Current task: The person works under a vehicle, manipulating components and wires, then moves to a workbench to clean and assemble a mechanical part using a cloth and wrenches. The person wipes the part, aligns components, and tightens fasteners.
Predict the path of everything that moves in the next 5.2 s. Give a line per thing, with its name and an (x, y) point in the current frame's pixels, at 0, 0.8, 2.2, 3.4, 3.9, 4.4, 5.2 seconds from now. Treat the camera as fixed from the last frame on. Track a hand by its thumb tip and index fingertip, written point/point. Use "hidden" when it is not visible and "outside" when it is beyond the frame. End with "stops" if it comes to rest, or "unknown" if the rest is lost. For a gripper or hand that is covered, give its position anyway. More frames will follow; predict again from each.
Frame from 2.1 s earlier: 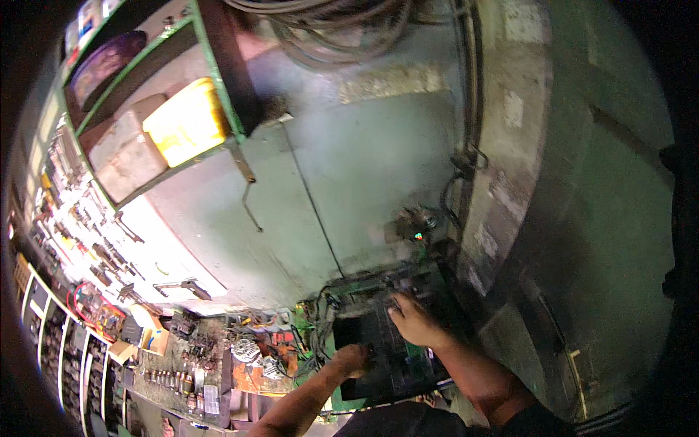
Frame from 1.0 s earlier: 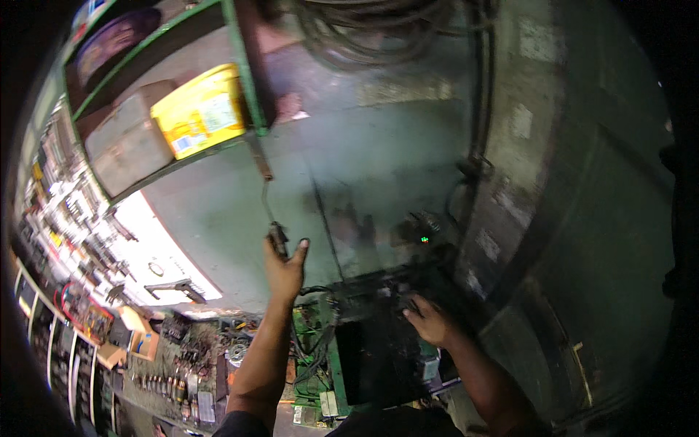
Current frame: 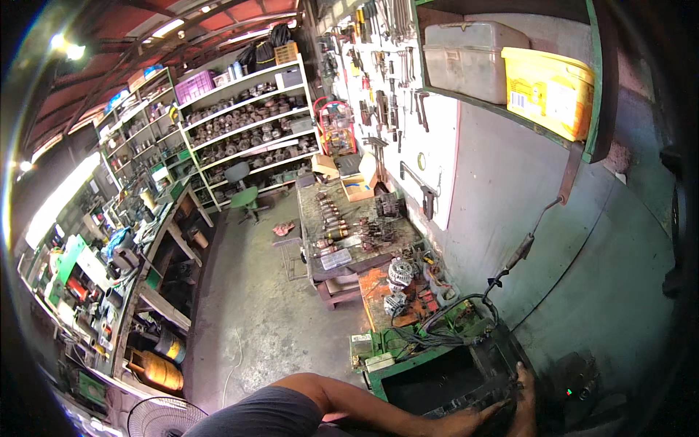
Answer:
grey metal alternator: hidden hidden hidden outside outside outside (288, 346)
left hand: outside/(506, 396) (357, 411)/(364, 413) (323, 397)/(324, 397) (459, 419)/(487, 409) (424, 429)/(469, 407) (300, 360)/(300, 349) (232, 366)/(233, 356)
right hand: (525, 363)/(516, 368) outside (353, 423)/(358, 422) outside (472, 435)/(473, 428) outside (262, 293)/(265, 297)

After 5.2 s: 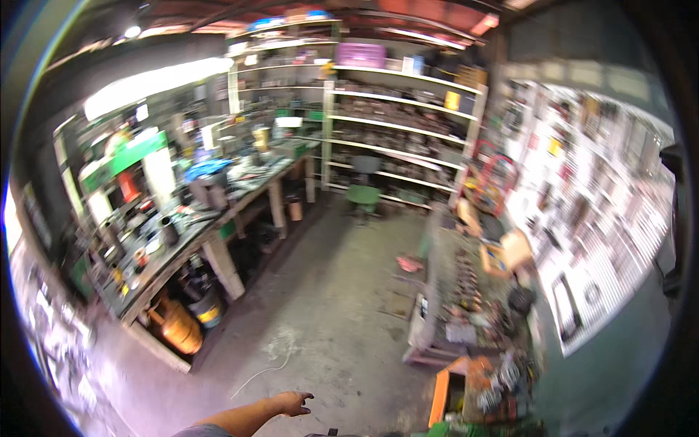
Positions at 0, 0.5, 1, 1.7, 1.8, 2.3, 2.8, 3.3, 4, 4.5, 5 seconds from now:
grey metal alternator: (420, 436) (367, 303) (249, 263) (176, 225) (170, 225) (161, 223) (167, 222) stops
small dark vacuum pump: hidden hidden (148, 233) (148, 233) (148, 233) (148, 233) (148, 233) (148, 233) (152, 245) (151, 186) (163, 185)
left hand: (311, 412)/(312, 397) (290, 339)/(280, 307) (235, 273)/(232, 237) (176, 228)/(159, 212) (172, 223)/(153, 208) (168, 219)/(147, 217) (162, 219)/(159, 222) (151, 262)/(145, 268) (192, 280)/(190, 296) (166, 272)/(161, 281) (155, 269)/(152, 276)
right hand: (439, 383)/(423, 377) (322, 289)/(312, 296) (255, 249)/(243, 262) (177, 211)/(173, 226) (171, 211)/(168, 224) (168, 211)/(166, 219) (171, 206)/(170, 214) (155, 207)/(157, 204) (154, 247)/(151, 243) (150, 179)/(148, 193) (161, 183)/(164, 189)

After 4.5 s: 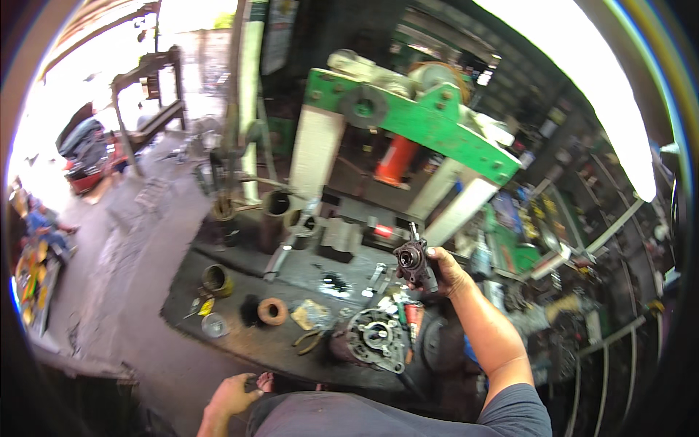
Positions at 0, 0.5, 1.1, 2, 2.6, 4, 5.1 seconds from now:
small dark vacuum pump: (414, 264) (429, 310) (393, 331) (385, 333) (377, 334) (382, 331) (382, 331)
blue cloth: (471, 349) (471, 349) (471, 349) (471, 349) (471, 349) (491, 346) (460, 333)
left hand: (262, 395)/(252, 378) (254, 375)/(250, 358) (244, 375)/(241, 359) (357, 374)/(351, 321) (353, 365)/(359, 310) (335, 339)/(328, 327) (424, 372)/(444, 352)
right hand: (428, 253)/(398, 255) (432, 301)/(424, 303) (386, 347)/(409, 312) (383, 352)/(404, 319) (384, 356)/(388, 315) (448, 355)/(457, 340) (469, 328)/(484, 317)

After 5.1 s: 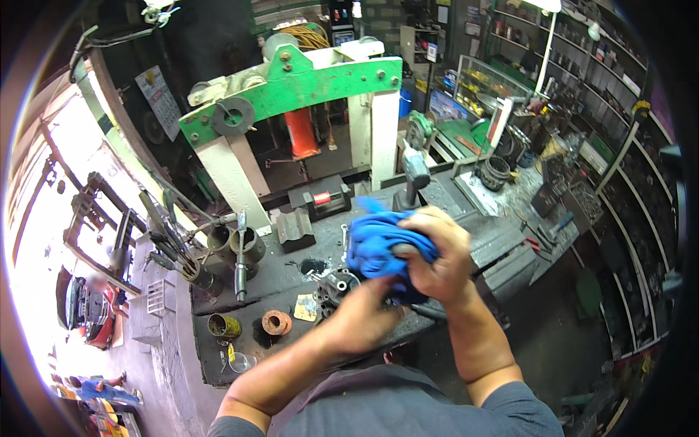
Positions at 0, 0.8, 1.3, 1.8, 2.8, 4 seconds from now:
blue cloth: (384, 251) (501, 241) stops
left hand: (398, 305)/(408, 274) (319, 314)/(312, 304) (302, 299)/(294, 290) (292, 270)/(283, 266) (320, 306)/(318, 293) (315, 303)/(314, 297)
right hand: (395, 241)/(407, 220) (481, 259)/(492, 233) (493, 266)/(501, 249) (499, 267)/(508, 253) (492, 268)/(501, 252) (493, 264)/(501, 251)

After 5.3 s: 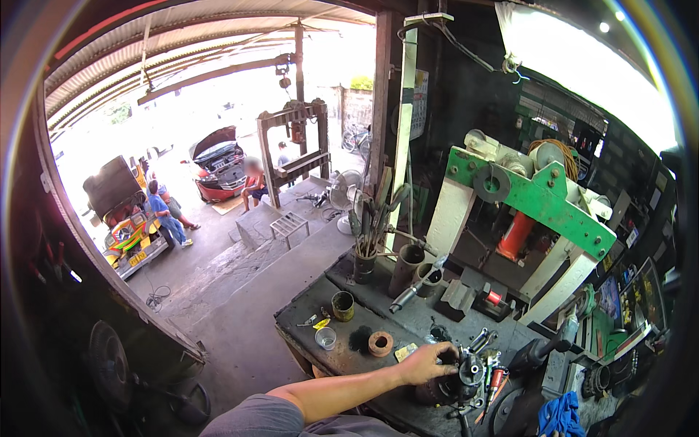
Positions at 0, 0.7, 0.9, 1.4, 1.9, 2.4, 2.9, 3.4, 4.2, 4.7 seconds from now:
ball-peen hammer with black handle: (464, 424) (464, 424) (464, 424) (464, 424) (464, 424) (461, 431) (497, 435) (507, 388) (505, 387) (511, 356)
left hand: (453, 368)/(458, 360) (444, 370)/(446, 362) (442, 369)/(445, 362) (440, 368)/(444, 357) (443, 370)/(442, 360) (439, 377)/(437, 364) (441, 382)/(437, 371) (437, 384)/(437, 374) (441, 392)/(436, 379) (437, 381)/(429, 370)
right hand: (545, 432)/(556, 431) outside/(551, 436) outside outside (490, 433)/(506, 422) (456, 429)/(462, 430) (496, 429)/(485, 432) (504, 385)/(493, 391) (504, 382)/(493, 387) (502, 356)/(501, 358)

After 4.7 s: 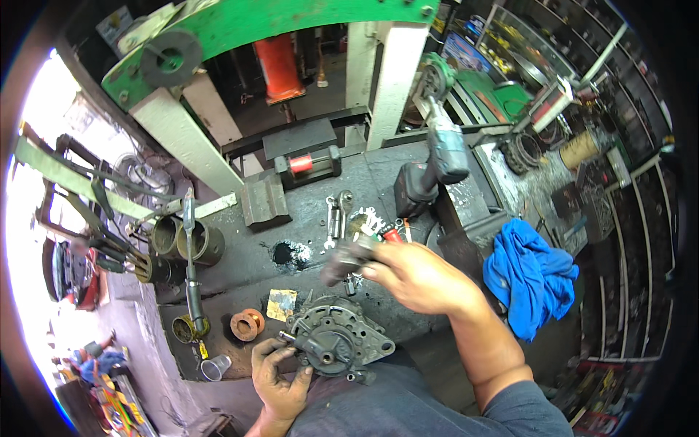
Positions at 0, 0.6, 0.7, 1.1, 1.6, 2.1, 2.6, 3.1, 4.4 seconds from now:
grey metal alternator: (336, 338) (327, 341) (324, 341) (325, 332) (329, 325) stops
small dark vacuum pump: (329, 353) (324, 350) (323, 349) (324, 343) (324, 340) (323, 334) (327, 336) (329, 342) (330, 341)
ball-peen hammer with black handle: (377, 265) (373, 277) (386, 294) (410, 309) (415, 305) (415, 323) stops
left hand: (314, 364)/(295, 354) (285, 345)/(278, 330) (279, 364)/(272, 346) (321, 369)/(299, 360) (321, 357)/(304, 342) (301, 340)/(292, 324) (299, 330)/(295, 313) (261, 327)/(255, 316) (278, 333)/(265, 331)
right hand: (364, 274)/(367, 266) (342, 276)/(365, 278) (357, 289)/(375, 287) (389, 295)/(400, 308) (407, 301)/(408, 302) (397, 295)/(396, 277) (353, 314)/(353, 302) (361, 317)/(351, 308) (362, 320)/(352, 298)

